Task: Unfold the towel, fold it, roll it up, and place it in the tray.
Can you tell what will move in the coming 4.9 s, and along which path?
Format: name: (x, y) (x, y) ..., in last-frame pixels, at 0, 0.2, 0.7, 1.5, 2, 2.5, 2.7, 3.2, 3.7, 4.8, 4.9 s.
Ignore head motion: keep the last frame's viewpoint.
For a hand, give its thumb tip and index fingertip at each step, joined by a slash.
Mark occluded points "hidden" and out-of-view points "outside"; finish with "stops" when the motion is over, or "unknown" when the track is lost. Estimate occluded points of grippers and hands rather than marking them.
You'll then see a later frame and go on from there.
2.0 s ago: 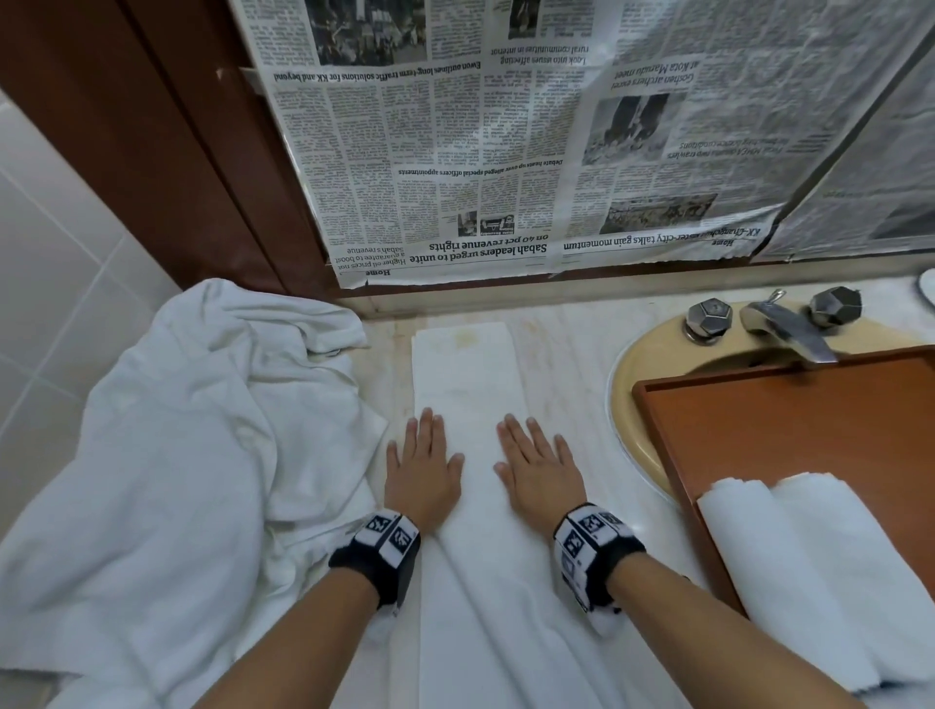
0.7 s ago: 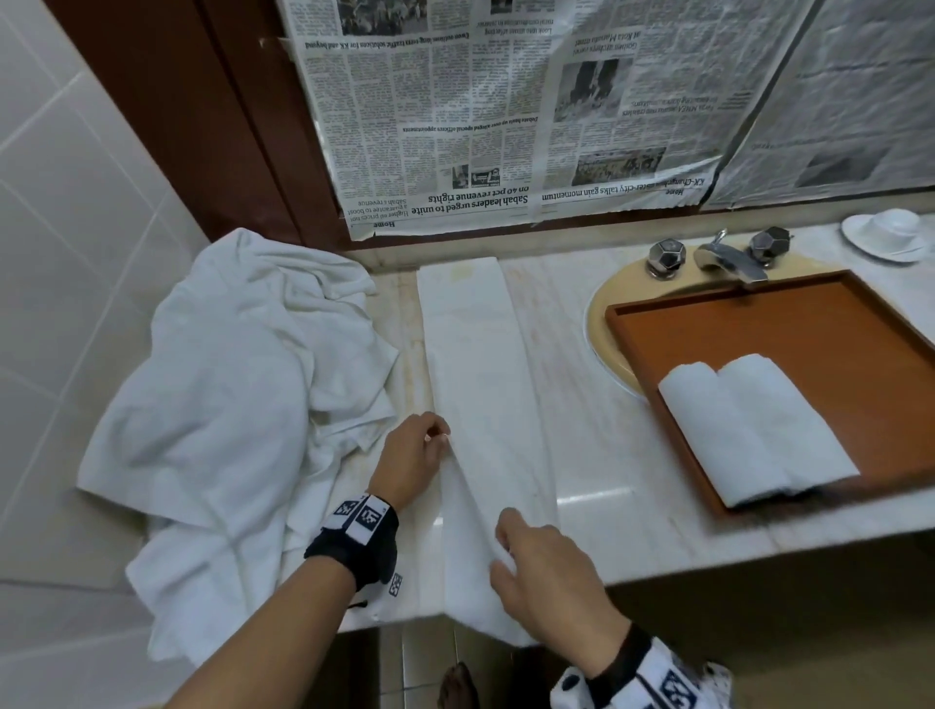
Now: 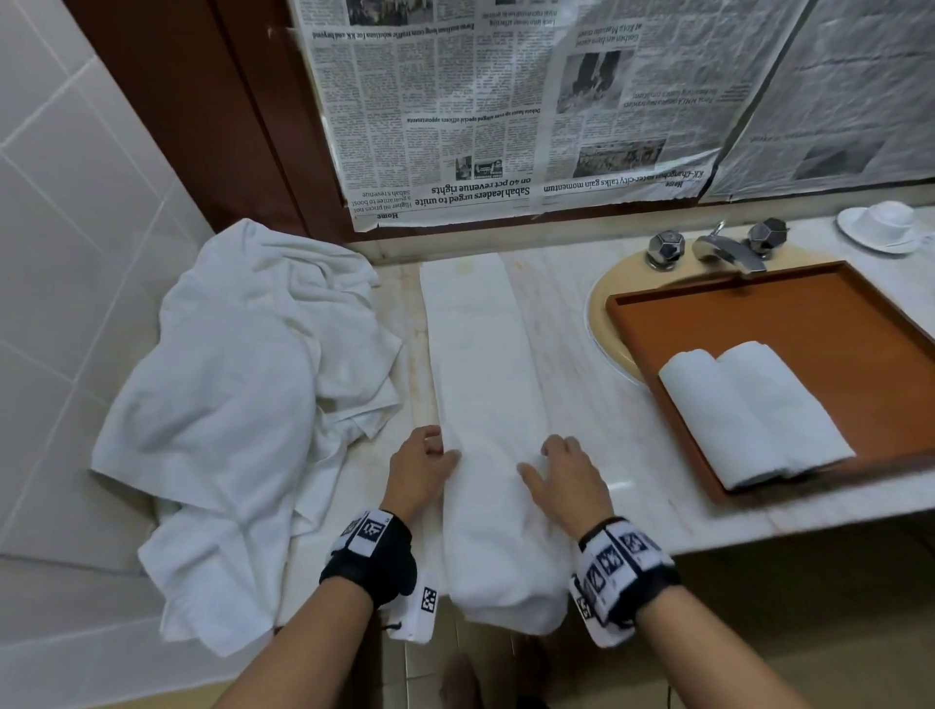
white towel with a yellow stain: (489, 439) (493, 436) (500, 435) (496, 429) (496, 423) (498, 430) (497, 418) (500, 426) (497, 431) (494, 393) (494, 393)
left hand: (456, 451)/(444, 436) (462, 446)/(456, 443) (457, 456)/(453, 444) (443, 442)/(433, 409) (476, 436)/(466, 402) (466, 406)/(451, 377) (502, 479)/(493, 441) (475, 522)/(464, 477) (475, 487)/(460, 468) (489, 482)/(472, 461) (478, 479)/(466, 462)
right hand: (524, 463)/(543, 456) (541, 452)/(548, 455) (559, 452)/(566, 457) (543, 422)/(540, 390) (525, 438)/(519, 403) (544, 405)/(539, 377) (536, 474)/(524, 445) (563, 516)/(554, 469) (535, 471)/(541, 467) (551, 469)/(566, 476) (555, 467)/(568, 476)

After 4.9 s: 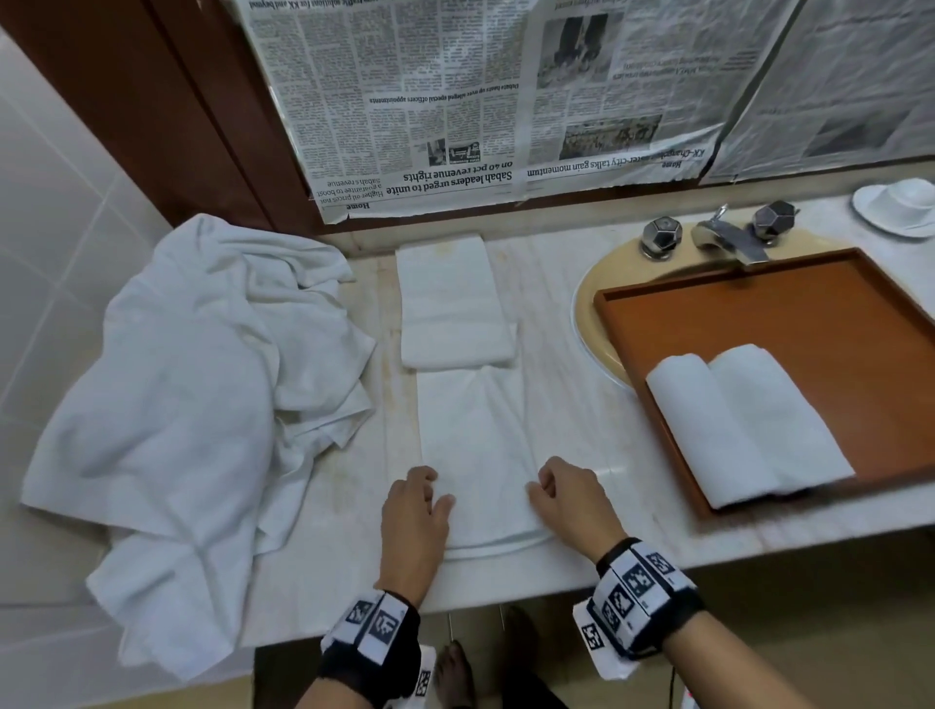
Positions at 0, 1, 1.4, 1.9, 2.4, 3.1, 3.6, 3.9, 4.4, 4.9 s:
white towel with a yellow stain: (467, 402) (475, 423) (478, 417) (482, 425) (478, 418) (477, 420) (487, 423) (485, 429) (485, 419) (489, 428)
left hand: (450, 494)/(438, 476) (459, 471)/(452, 432) (475, 487)/(454, 443) (499, 609)/(495, 563) (478, 542)/(476, 544) (479, 536)/(485, 527) (488, 532)/(492, 526) (465, 514)/(462, 508) (499, 535)/(484, 523) (469, 496)/(465, 494)
right hand: (532, 482)/(545, 491) (525, 443)/(530, 405) (526, 453)/(528, 415) (551, 614)/(535, 577) (539, 526)/(538, 530) (542, 580)/(523, 539) (528, 511)/(530, 508) (535, 497)/(540, 506) (534, 529)/(529, 522) (545, 508)/(537, 494)

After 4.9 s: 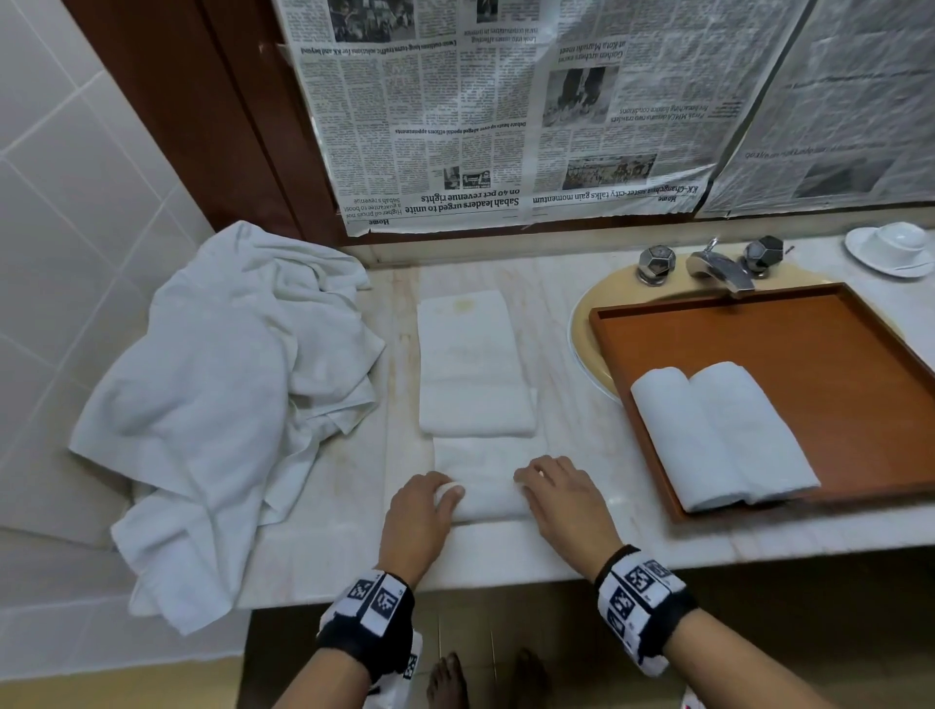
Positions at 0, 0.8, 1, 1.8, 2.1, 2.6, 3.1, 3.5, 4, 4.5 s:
white towel with a yellow stain: (481, 424) (480, 428) (479, 429) (482, 428) (485, 429) (480, 440) (489, 413) (490, 409) (483, 405) (488, 413)
left hand: (457, 485)/(455, 485) (467, 487)/(463, 476) (468, 482)/(459, 481) (462, 480)/(459, 466) (492, 532)/(474, 495) (486, 510)/(477, 492) (488, 506)/(479, 491) (490, 507)/(479, 492) (483, 497)/(460, 501) (477, 522)/(469, 483)
right hand: (528, 502)/(521, 488) (527, 488)/(521, 474) (533, 468)/(526, 463) (510, 499)/(513, 480) (514, 494)/(519, 494) (499, 436)/(491, 416) (494, 378)/(487, 349) (495, 354)/(490, 332) (508, 515)/(504, 485) (526, 491)/(527, 493)

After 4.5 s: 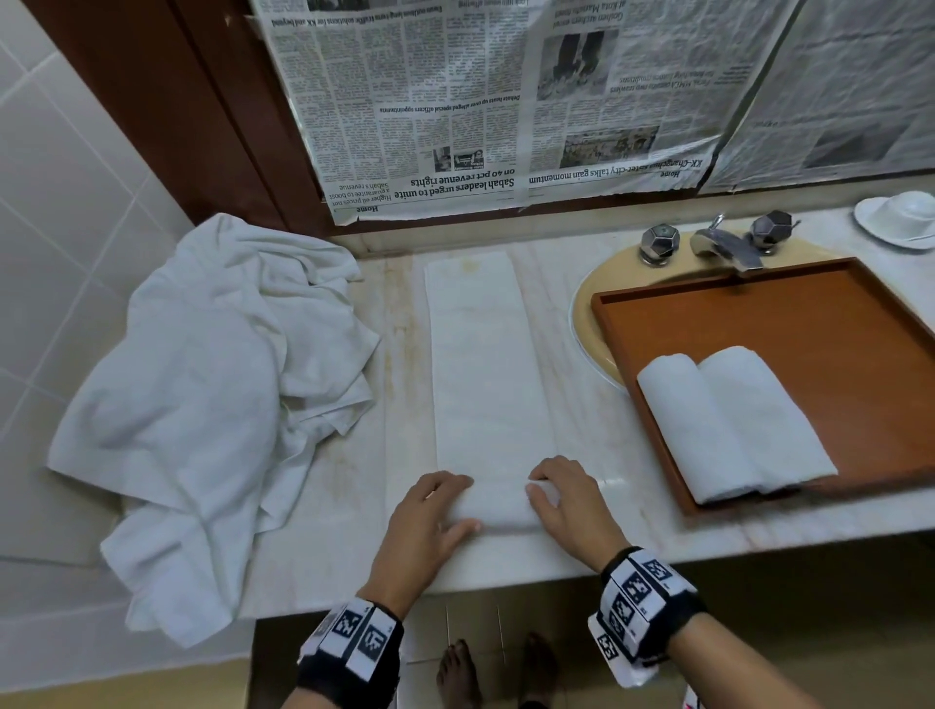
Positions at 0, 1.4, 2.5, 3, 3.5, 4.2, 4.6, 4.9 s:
white towel with a yellow stain: (489, 409) (495, 405) (492, 415) (490, 422) (490, 423) (496, 429) (499, 437) (499, 442)
left hand: (482, 524)/(473, 483) (468, 477)/(461, 471) (473, 475)/(468, 453) (476, 479)/(467, 461) (491, 480)/(477, 460) (499, 471)/(485, 462) (499, 504)/(477, 455) (494, 498)/(478, 468)
right hand: (532, 488)/(532, 490) (527, 509)/(525, 473) (513, 485)/(527, 478) (519, 479)/(521, 462) (512, 495)/(519, 453) (516, 512)/(524, 461) (511, 482)/(515, 471) (516, 526)/(526, 475)

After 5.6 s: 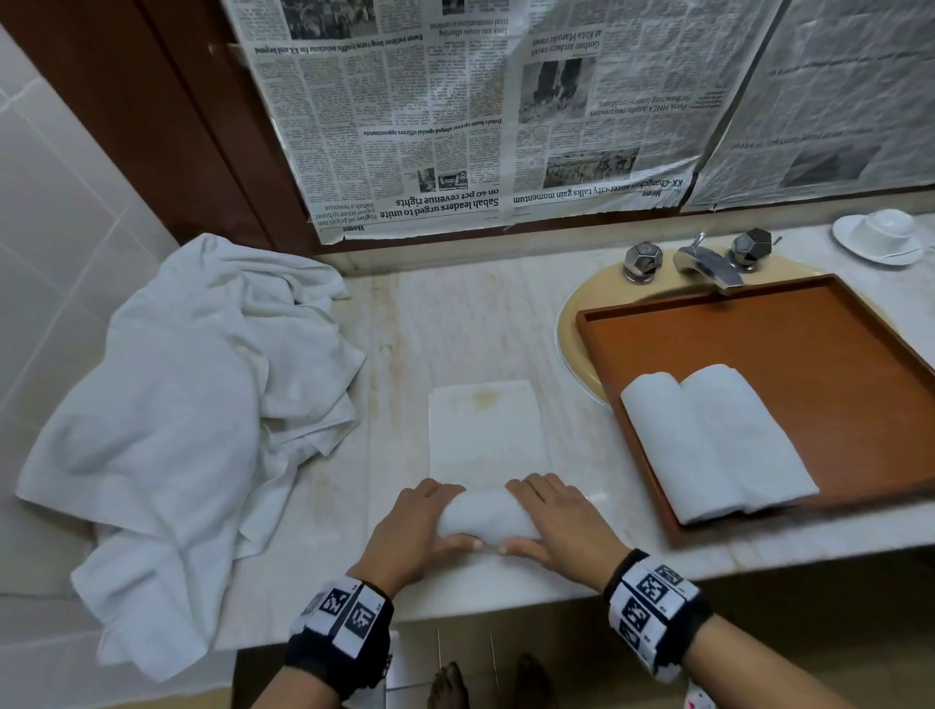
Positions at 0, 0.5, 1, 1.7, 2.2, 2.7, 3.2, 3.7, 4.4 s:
white towel with a yellow stain: (486, 475) (484, 479) (488, 489) (481, 495) (480, 493) (482, 502) (482, 489) (509, 522) (692, 465)
left hand: (486, 539)/(471, 490) (487, 537)/(469, 485) (490, 533)/(468, 488) (487, 517)/(471, 485) (487, 522)/(465, 477) (486, 536)/(463, 476) (490, 532)/(459, 496) (497, 560)/(482, 512) (687, 466)/(682, 422)
right hand: (498, 542)/(508, 490) (502, 538)/(515, 488) (497, 539)/(511, 504) (503, 544)/(503, 471) (516, 538)/(507, 476) (513, 523)/(500, 479) (498, 516)/(501, 462) (520, 562)/(533, 525) (742, 492)/(728, 477)

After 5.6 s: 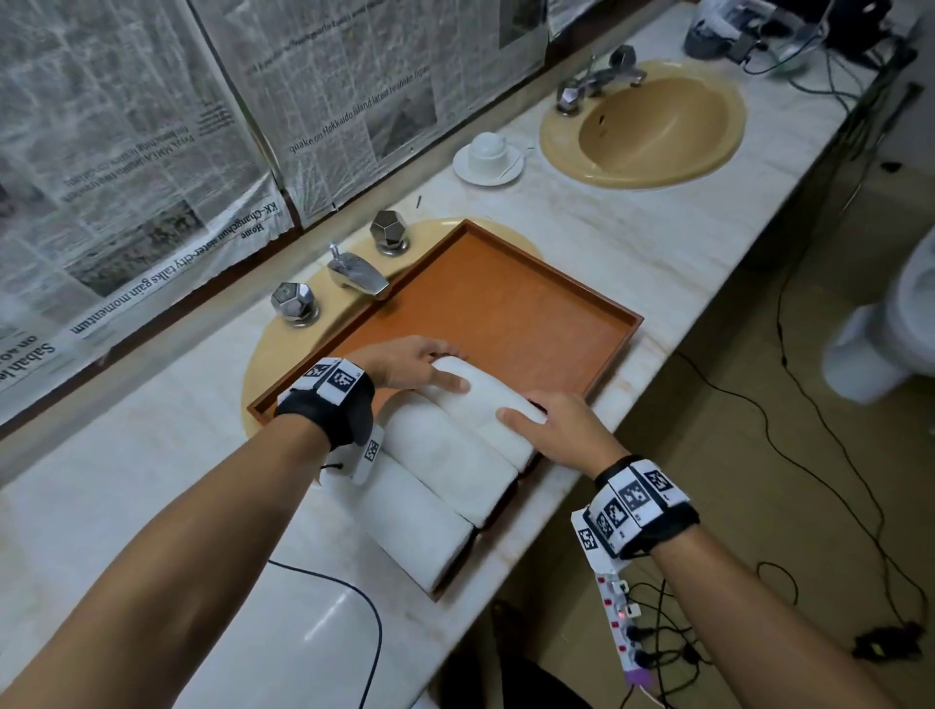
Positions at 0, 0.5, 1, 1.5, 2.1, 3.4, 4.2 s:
left hand: (469, 384)/(470, 360) (464, 386)/(466, 351) (438, 406)/(425, 360) (260, 583)/(239, 515) outside outside outside
right hand: (501, 410)/(512, 418) (492, 425)/(511, 393) (489, 424)/(506, 369) (327, 571)/(340, 481) outside outside outside

